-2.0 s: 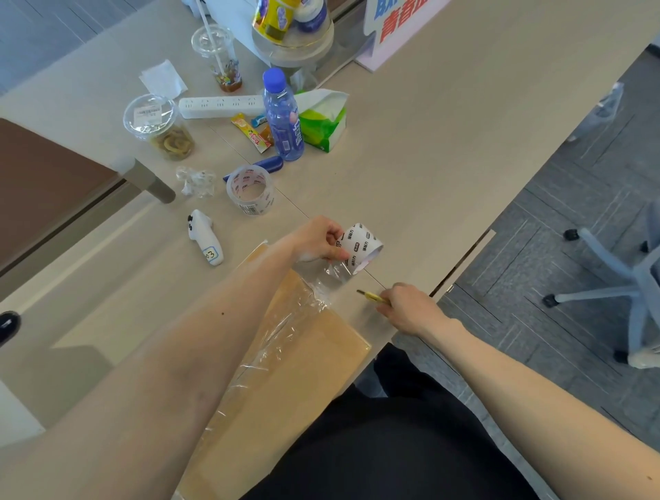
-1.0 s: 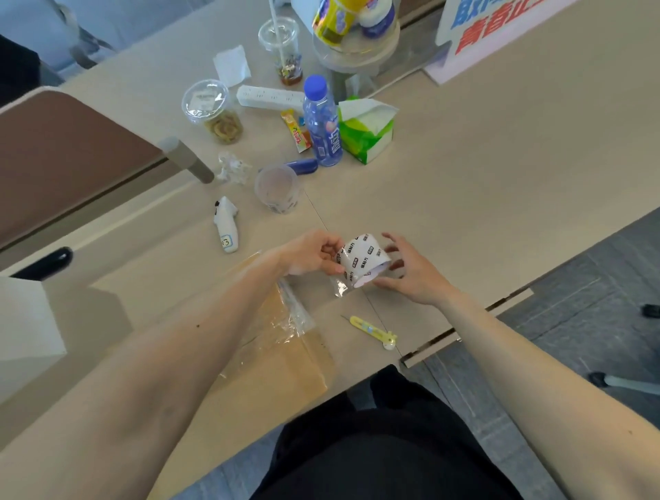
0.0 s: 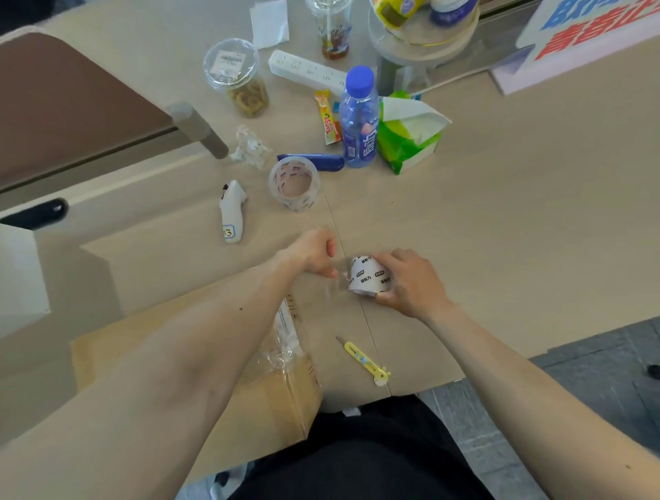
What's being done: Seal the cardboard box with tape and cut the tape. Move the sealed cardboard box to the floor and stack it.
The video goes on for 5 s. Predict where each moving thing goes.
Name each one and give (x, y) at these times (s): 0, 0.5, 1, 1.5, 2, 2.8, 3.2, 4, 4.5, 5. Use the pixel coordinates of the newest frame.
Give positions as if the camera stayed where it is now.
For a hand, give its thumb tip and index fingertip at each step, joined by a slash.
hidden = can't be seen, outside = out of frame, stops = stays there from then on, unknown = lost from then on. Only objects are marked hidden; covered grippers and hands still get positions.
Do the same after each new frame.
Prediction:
taped brown cardboard box: (201, 371) (201, 371) (201, 371) (201, 371) (201, 371) (197, 365) (139, 387) outside outside outside
left hand: (337, 279)/(329, 256) (330, 273)/(319, 250) (288, 212)/(286, 217) (177, 331)/(165, 312) (137, 380)/(102, 351) (112, 383)/(104, 383) (48, 429)/(37, 425) outside outside outside
right hand: (367, 292)/(370, 257) (371, 291)/(364, 251) (355, 284)/(358, 234) (207, 343)/(191, 314) (202, 374)/(213, 324) (208, 347)/(252, 284) (141, 356)/(174, 300) outside outside outside

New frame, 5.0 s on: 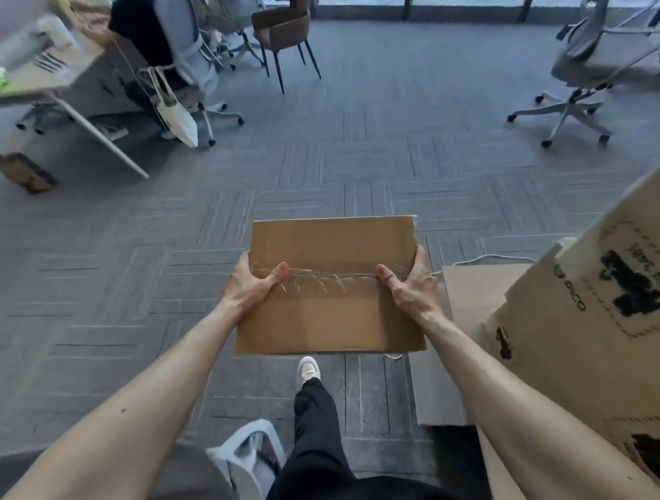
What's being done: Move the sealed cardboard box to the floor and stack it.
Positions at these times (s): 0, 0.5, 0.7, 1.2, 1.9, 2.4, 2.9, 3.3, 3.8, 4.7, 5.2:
taped brown cardboard box: (332, 285) (342, 214) (375, 199) (449, 193) (496, 251) (486, 297) (477, 318) (474, 320) (467, 321) (467, 321) hidden
left hand: (290, 261)/(258, 254) (311, 165)/(297, 157) (351, 146)/(339, 139) (445, 130)/(437, 123) (522, 190)/(521, 185) (509, 250)/(510, 243) (496, 274)/(498, 265) (492, 278)/(493, 269) (541, 249)/(544, 246) (591, 211)/(580, 201) (441, 309)/(444, 299)
right hand: (376, 265)/(412, 245) (370, 186)/(401, 186) (404, 173)/(435, 177) (489, 168)/(526, 187) (538, 229)/(556, 255) (520, 283)/(530, 305) (505, 306)/(512, 324) (498, 312)/(507, 329) (539, 266)/(549, 275) (593, 220)/(589, 226) (443, 338)/(450, 340)

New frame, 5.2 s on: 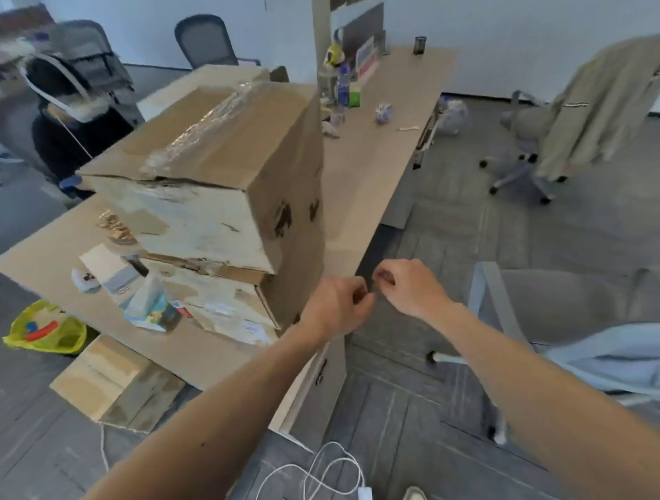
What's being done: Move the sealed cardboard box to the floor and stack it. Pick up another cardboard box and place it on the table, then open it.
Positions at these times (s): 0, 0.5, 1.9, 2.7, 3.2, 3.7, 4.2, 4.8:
brown cardboard box with slit tape: (211, 170) (211, 170) (211, 170) (237, 163) (228, 123) (287, 6) (374, 12) (365, 97)
left hand: (370, 294)/(359, 306) (412, 200)/(406, 205) (284, 42)/(278, 44) (183, 142)/(116, 165) (176, 90)/(106, 111) outside outside (347, 90)/(325, 92)
right hand: (379, 278)/(372, 280) (450, 202)/(444, 211) (294, 72)/(291, 80) (243, 95)/(218, 82) (239, 63)/(213, 49) outside outside (374, 77)/(366, 70)

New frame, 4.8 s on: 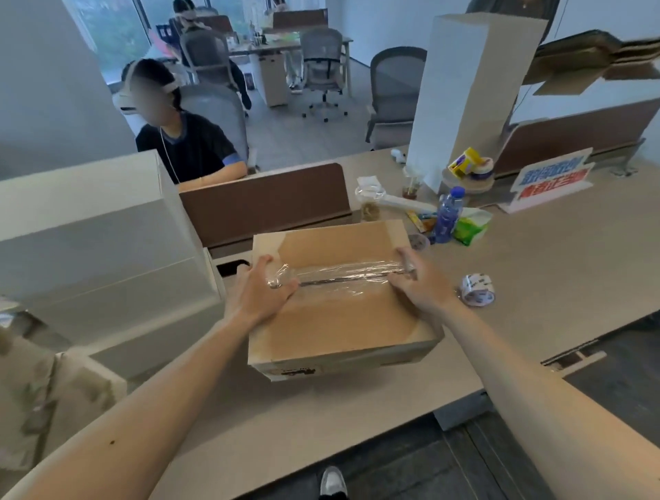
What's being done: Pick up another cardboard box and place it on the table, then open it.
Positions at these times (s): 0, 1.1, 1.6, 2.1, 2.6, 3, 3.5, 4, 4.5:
brown cardboard box with slit tape: (342, 299) (335, 318) (332, 321) (330, 317) (336, 349) (334, 337) (339, 340) (339, 336) (336, 334)
left hand: (297, 278)/(272, 258) (305, 311)/(288, 285) (315, 311)/(311, 274) (320, 314)/(312, 270) (311, 310)/(313, 270) (302, 263)/(296, 257) (299, 264)/(294, 258) (319, 305)/(311, 281) (324, 322)/(324, 320)
right hand: (387, 275)/(394, 250) (371, 300)/(367, 278) (341, 311)/(342, 308) (360, 307)/(373, 312) (370, 341)/(373, 309) (365, 340)/(374, 305) (369, 341)/(376, 304) (347, 324)/(337, 298) (348, 326)/(345, 312)

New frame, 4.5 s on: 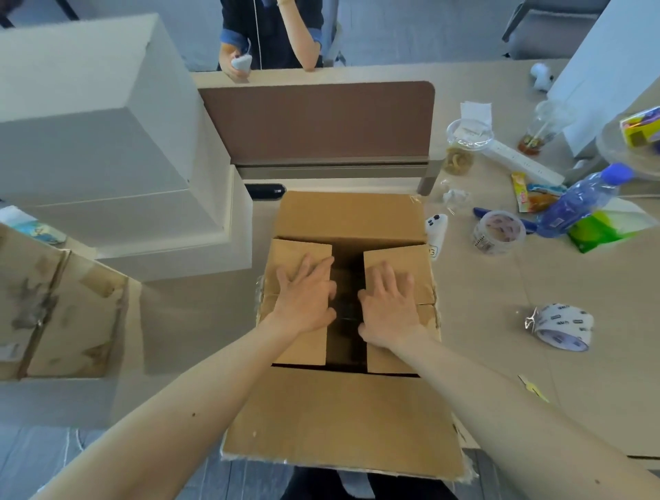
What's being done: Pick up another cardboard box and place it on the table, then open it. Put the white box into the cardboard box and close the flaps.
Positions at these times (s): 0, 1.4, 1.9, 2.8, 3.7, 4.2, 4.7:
brown cardboard box with slit tape: (348, 320) (378, 326) (389, 327) (358, 279) stops
white box: (93, 108) (93, 108) (93, 108) (93, 108) (5, 98) (63, 67) (354, 170)
left hand: (332, 310)/(331, 308) (298, 306)/(290, 260) (313, 298)/(301, 260) outside outside (34, 38)/outside (300, 131)/(252, 76)
right hand: (359, 324)/(364, 304) (466, 326)/(474, 286) (466, 300)/(481, 264) (114, 90)/(140, 65) (91, 65)/(128, 32) (164, 47)/outside (430, 149)/(481, 87)

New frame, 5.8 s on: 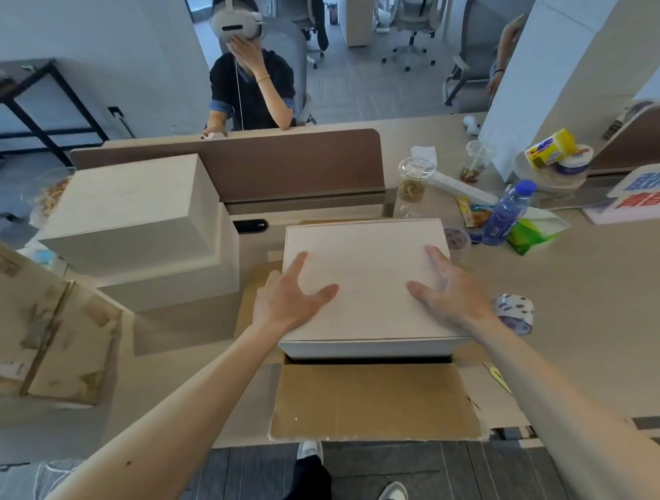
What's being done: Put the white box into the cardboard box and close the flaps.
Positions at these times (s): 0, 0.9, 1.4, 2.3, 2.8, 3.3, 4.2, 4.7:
brown cardboard box with slit tape: (369, 366) (369, 366) (381, 331) (400, 331) (380, 327) (365, 330) (353, 301) (355, 307)
white box: (368, 286) (362, 313) (364, 314) (364, 314) (364, 314) (364, 314) (364, 314) hidden
left hand: (335, 282)/(304, 247) (325, 318)/(305, 295) (277, 298)/(250, 294) (272, 264)/(268, 279) (342, 289)/(322, 287) (318, 309)/(312, 301) (302, 226)/(302, 238) (307, 250)/(311, 265)
right hand: (409, 281)/(430, 243) (407, 319)/(415, 303) (456, 307)/(469, 295) (487, 274)/(481, 276) (410, 283)/(407, 274) (461, 368)/(422, 334) (418, 312)/(440, 295) (417, 308)/(441, 298)

